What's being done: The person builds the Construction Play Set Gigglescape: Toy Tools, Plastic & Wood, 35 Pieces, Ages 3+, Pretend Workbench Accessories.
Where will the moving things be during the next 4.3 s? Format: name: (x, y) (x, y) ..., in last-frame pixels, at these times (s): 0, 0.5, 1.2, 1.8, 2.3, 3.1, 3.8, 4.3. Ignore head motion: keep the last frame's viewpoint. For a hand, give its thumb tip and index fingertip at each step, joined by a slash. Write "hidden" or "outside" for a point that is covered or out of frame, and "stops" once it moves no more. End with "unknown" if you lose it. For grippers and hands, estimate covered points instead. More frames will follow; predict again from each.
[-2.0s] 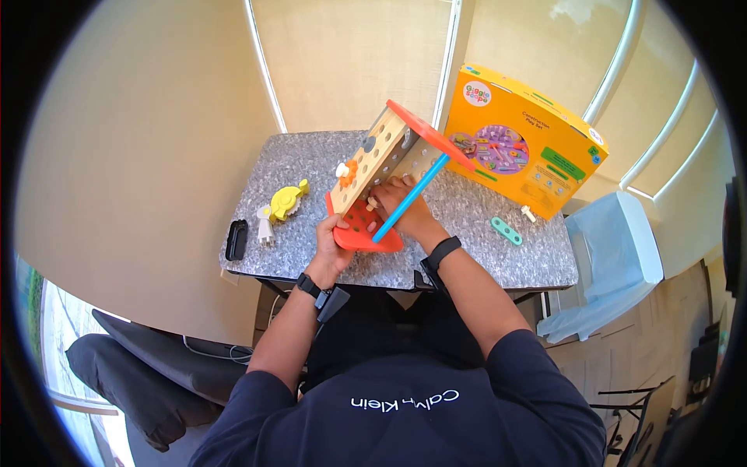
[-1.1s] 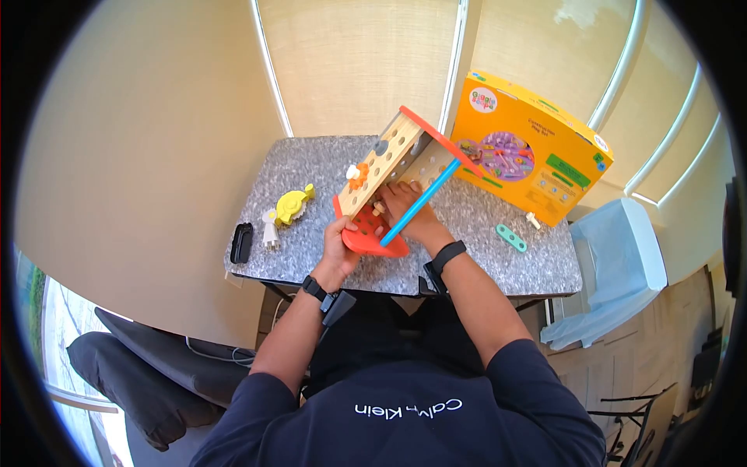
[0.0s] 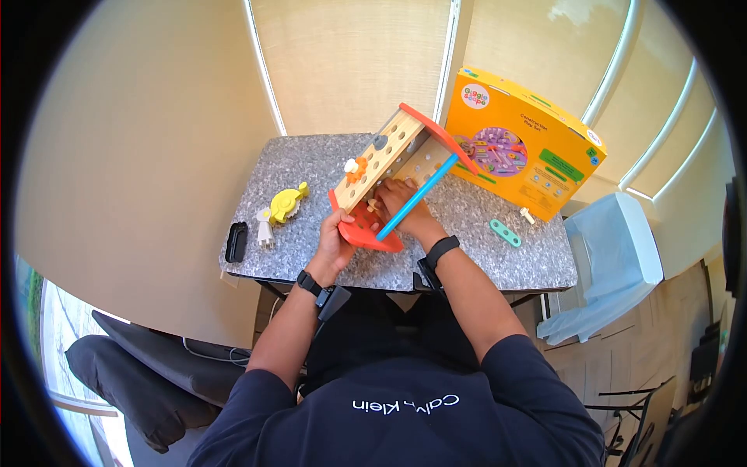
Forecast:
right hand: (379, 201)/(382, 195) (381, 201)/(378, 193) (380, 203)/(378, 194) (380, 204)/(377, 194) (379, 204)/(373, 194) (377, 204)/(373, 197) (375, 206)/(368, 196) (372, 210)/(366, 199)

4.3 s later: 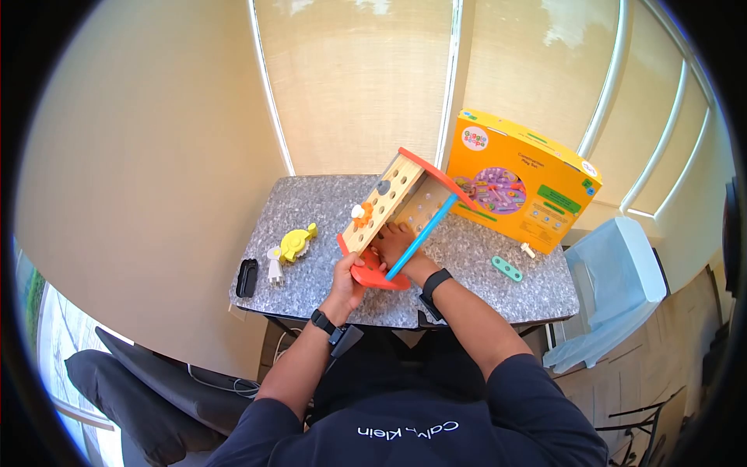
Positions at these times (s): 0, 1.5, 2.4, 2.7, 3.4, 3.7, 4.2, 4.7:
wooden toy workbench: (402, 217) (404, 230) (412, 241) (412, 245) (416, 253) stops
white toy bolt: (528, 250) (528, 250) (528, 250) (528, 250) (528, 250) (528, 250) (519, 240) (470, 233)
left hand: (361, 258)/(370, 241) (358, 265)/(340, 223) (379, 283)/(352, 237) (375, 268)/(351, 242) (368, 230)/(347, 218) (371, 234)/(365, 212) stops
right hand: (378, 251)/(372, 241) (467, 215)/(459, 207) (463, 251)/(468, 230) (461, 256)/(465, 235) (479, 265)/(484, 246) (527, 259)/(534, 249) (514, 244)/(519, 230) (476, 234)/(471, 221)

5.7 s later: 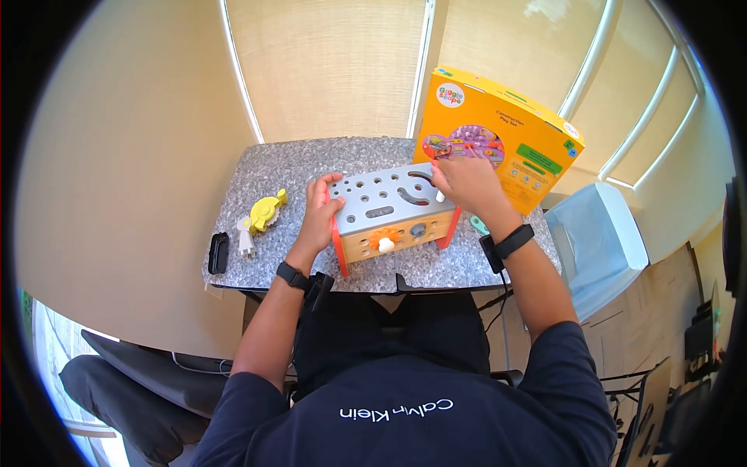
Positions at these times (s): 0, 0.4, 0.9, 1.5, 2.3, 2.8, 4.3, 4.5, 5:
right hand: (433, 170)/(448, 173) (433, 177)/(437, 178) (433, 181)/(444, 180) (436, 180)/(443, 171) (443, 188)/(438, 176) (437, 187)/(454, 176) (451, 196)/(437, 183) (439, 190)/(445, 179) (440, 186)/(434, 171)

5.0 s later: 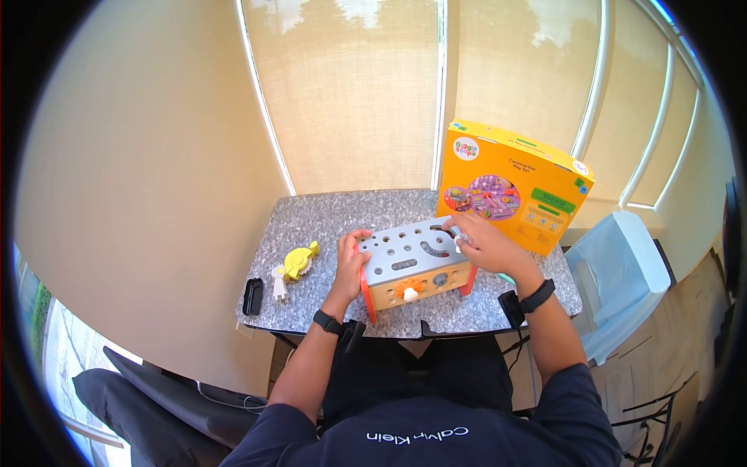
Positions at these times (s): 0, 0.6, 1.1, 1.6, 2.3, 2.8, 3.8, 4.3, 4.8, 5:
right hand: (458, 238)/(451, 224) (451, 238)/(469, 230) (454, 238)/(463, 232) (461, 234)/(465, 231) (457, 232)/(465, 226) (454, 237)/(469, 235) (453, 232)/(466, 227) (456, 236)/(470, 233) (508, 281)/(513, 270) (508, 276)/(512, 267)

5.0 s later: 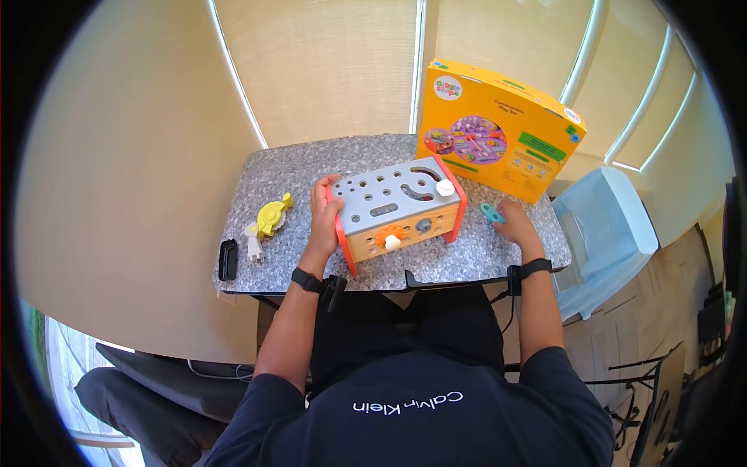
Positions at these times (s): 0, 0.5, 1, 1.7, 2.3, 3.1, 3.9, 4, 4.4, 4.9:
teal three-hole strip: (493, 214) (499, 188) (350, 215) stops
yellow toy circular saw: (270, 219) (270, 219) (270, 219) (272, 217) (279, 143) (340, 158) (346, 176) (346, 180) (349, 196) (347, 174)
left hand: (336, 196)/(337, 174) (325, 192)/(328, 173) (323, 193)/(331, 174) (264, 228)/(257, 218) (295, 155)/(283, 135) (329, 167)/(337, 138) (314, 183)/(338, 149) (311, 184)/(340, 145) (315, 173)/(337, 138) (312, 184)/(321, 134)
right hand: (494, 223)/(499, 214) (499, 204)/(505, 187) (365, 225)/(355, 203) (400, 196)/(395, 185) (396, 200)/(401, 197) (398, 198)/(401, 194) (399, 209)/(370, 172) (399, 221)/(364, 190) (398, 240)/(374, 235) (412, 232)/(395, 233)

